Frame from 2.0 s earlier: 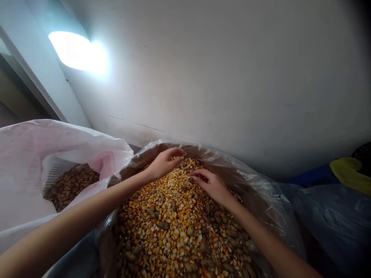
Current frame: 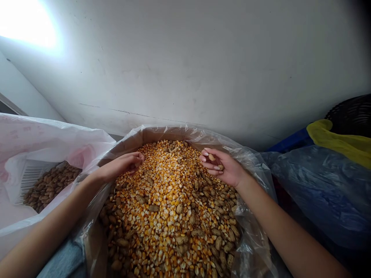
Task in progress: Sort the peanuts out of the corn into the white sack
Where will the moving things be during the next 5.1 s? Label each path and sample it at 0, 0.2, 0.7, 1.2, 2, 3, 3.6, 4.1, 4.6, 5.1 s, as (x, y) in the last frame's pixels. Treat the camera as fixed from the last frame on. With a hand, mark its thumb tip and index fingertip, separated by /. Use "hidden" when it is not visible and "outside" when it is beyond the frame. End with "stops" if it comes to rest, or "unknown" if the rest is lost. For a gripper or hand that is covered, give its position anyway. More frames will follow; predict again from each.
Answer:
handful of peanuts: (212, 158) (212, 166) hidden hidden (214, 169) (184, 206) (216, 167) (202, 181) (212, 174) (224, 162)
handful of peanuts: hidden hidden hidden (133, 163) (118, 150) (140, 194) (129, 172) (143, 194) (140, 183) (126, 172)
left hand: (141, 160)/(143, 165) (143, 156)/(139, 166) (152, 182)/(153, 181) (139, 150)/(137, 157) (116, 141)/(120, 138) (142, 210)/(148, 199) (130, 161)/(135, 175) (151, 202)/(153, 200) (148, 189)/(150, 189) (138, 162)/(145, 164)
right hand: (205, 150)/(205, 157) (201, 157)/(206, 165) (197, 175)/(196, 176) (196, 175)/(207, 180) (206, 155)/(207, 167) (182, 213)/(174, 210) (213, 152)/(211, 163) (198, 187)/(198, 185) (201, 165)/(202, 170) (219, 149)/(219, 159)

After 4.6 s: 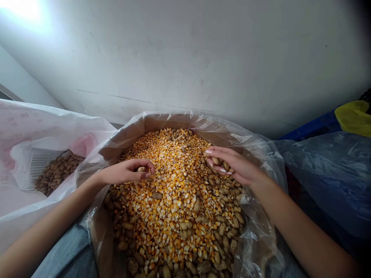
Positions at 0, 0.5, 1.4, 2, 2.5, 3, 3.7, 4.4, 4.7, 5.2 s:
handful of peanuts: (219, 162) (233, 150) (232, 151) (230, 151) (218, 158) (209, 162) (46, 136) hidden hidden hidden
handful of peanuts: (143, 171) (128, 160) (150, 187) (131, 156) hidden hidden hidden hidden hidden hidden
left hand: (151, 178)/(153, 177) (140, 150)/(147, 152) (159, 196)/(159, 194) (137, 143)/(141, 154) (141, 157)/(141, 154) (141, 146)/(142, 146) (23, 180)/(23, 162) (170, 138)/(172, 135) (161, 132)/(163, 130) (161, 135)/(162, 134)
right hand: (207, 153)/(208, 159) (229, 135)/(228, 147) (202, 163)/(205, 167) (228, 137)/(222, 143) (214, 169)/(215, 169) (206, 157)/(208, 163) (9, 102)/(33, 107) (177, 137)/(175, 136) (196, 125)/(191, 129) (192, 125)/(189, 129)

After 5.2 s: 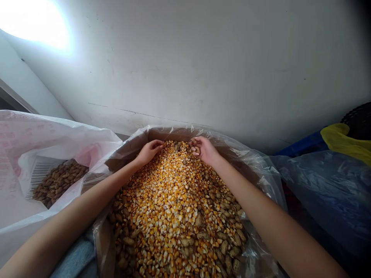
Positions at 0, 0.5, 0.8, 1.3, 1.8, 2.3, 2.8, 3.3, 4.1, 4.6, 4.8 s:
handful of peanuts: (195, 150) (190, 147) (187, 146) (187, 140) (193, 146) (200, 151) (202, 151) (204, 150) (213, 153) (218, 155) (217, 158)
left hand: (164, 147)/(164, 146) (161, 155)/(157, 156) (160, 148)/(153, 156) (154, 151)/(149, 153) (156, 144)/(155, 149) (162, 141)/(159, 148) (159, 147)/(157, 147) (154, 135)/(157, 136) (159, 151)/(159, 149) (155, 138)/(158, 139) (156, 138)/(156, 143)
right hand: (193, 139)/(190, 142) (181, 139)/(183, 144) (182, 134)/(185, 142) (183, 133)/(183, 138) (184, 149)/(188, 150) (194, 143)/(197, 149) (191, 160)/(190, 158) (202, 144)/(196, 142) (207, 179)/(211, 181) (217, 152)/(212, 154) (219, 147)/(211, 150)

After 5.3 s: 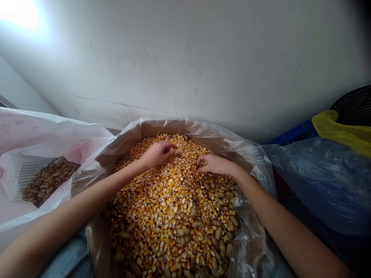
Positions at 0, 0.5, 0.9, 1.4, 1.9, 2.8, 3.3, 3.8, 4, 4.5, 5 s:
handful of peanuts: hidden hidden hidden (223, 143) (217, 149) hidden hidden (215, 147) (215, 147) (216, 149) hidden
handful of peanuts: (142, 142) (141, 142) (140, 142) (145, 146) hidden hidden hidden (129, 161) (129, 161) (119, 147) hidden
left hand: (177, 152)/(177, 150) (161, 138)/(160, 144) (148, 132)/(141, 136) (154, 138)/(150, 140) (150, 150)/(153, 151) (139, 175)/(138, 177) (147, 167)/(147, 165) (143, 148)/(142, 153) (143, 148)/(140, 152) (127, 137)/(126, 140) (135, 164)/(132, 164)
right hand: (199, 171)/(198, 167) (200, 170)/(199, 168) (195, 165)/(198, 165) (218, 133)/(215, 138) (209, 137)/(208, 146) (199, 168)/(199, 167) (195, 162)/(199, 164) (210, 140)/(205, 138) (210, 138)/(208, 139) (209, 138)/(212, 142) unknown

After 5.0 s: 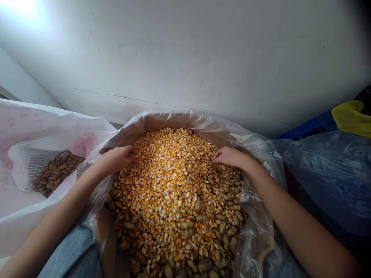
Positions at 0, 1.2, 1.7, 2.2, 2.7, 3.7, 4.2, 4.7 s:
left hand: (139, 157)/(136, 158) (68, 210)/(76, 195) (124, 164)/(135, 151) (138, 156)/(136, 154) (175, 139)/(174, 141) (151, 151)/(150, 151) (156, 147)/(154, 146) (140, 131)/(139, 135)

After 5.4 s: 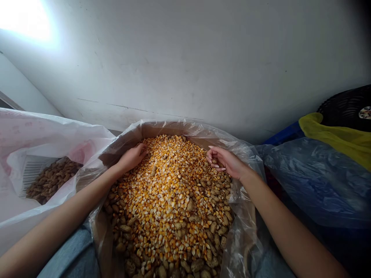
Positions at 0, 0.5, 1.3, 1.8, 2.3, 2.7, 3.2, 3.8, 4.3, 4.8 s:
handful of peanuts: (139, 144) (142, 146) hidden hidden (146, 154) (134, 150) hidden hidden (131, 150) hidden
handful of peanuts: (214, 160) hidden hidden hidden hidden (224, 158) hidden hidden (220, 160) (228, 156)
left hand: (149, 152)/(147, 151) (144, 142)/(143, 147) (153, 161)/(151, 166) (159, 153)/(158, 154) (152, 148)/(151, 153) (139, 138)/(137, 145) (153, 157)/(153, 153) (149, 150)/(150, 151) (137, 141)/(141, 138) (147, 141)/(147, 143)
right hand: (208, 151)/(206, 160) (203, 169)/(207, 171) (199, 178)/(208, 178) (200, 167)/(202, 171) (202, 184)/(207, 185) (217, 147)/(220, 156) (203, 180)/(202, 181) (205, 186)/(203, 184) (214, 153)/(215, 160) (221, 141)/(221, 153)

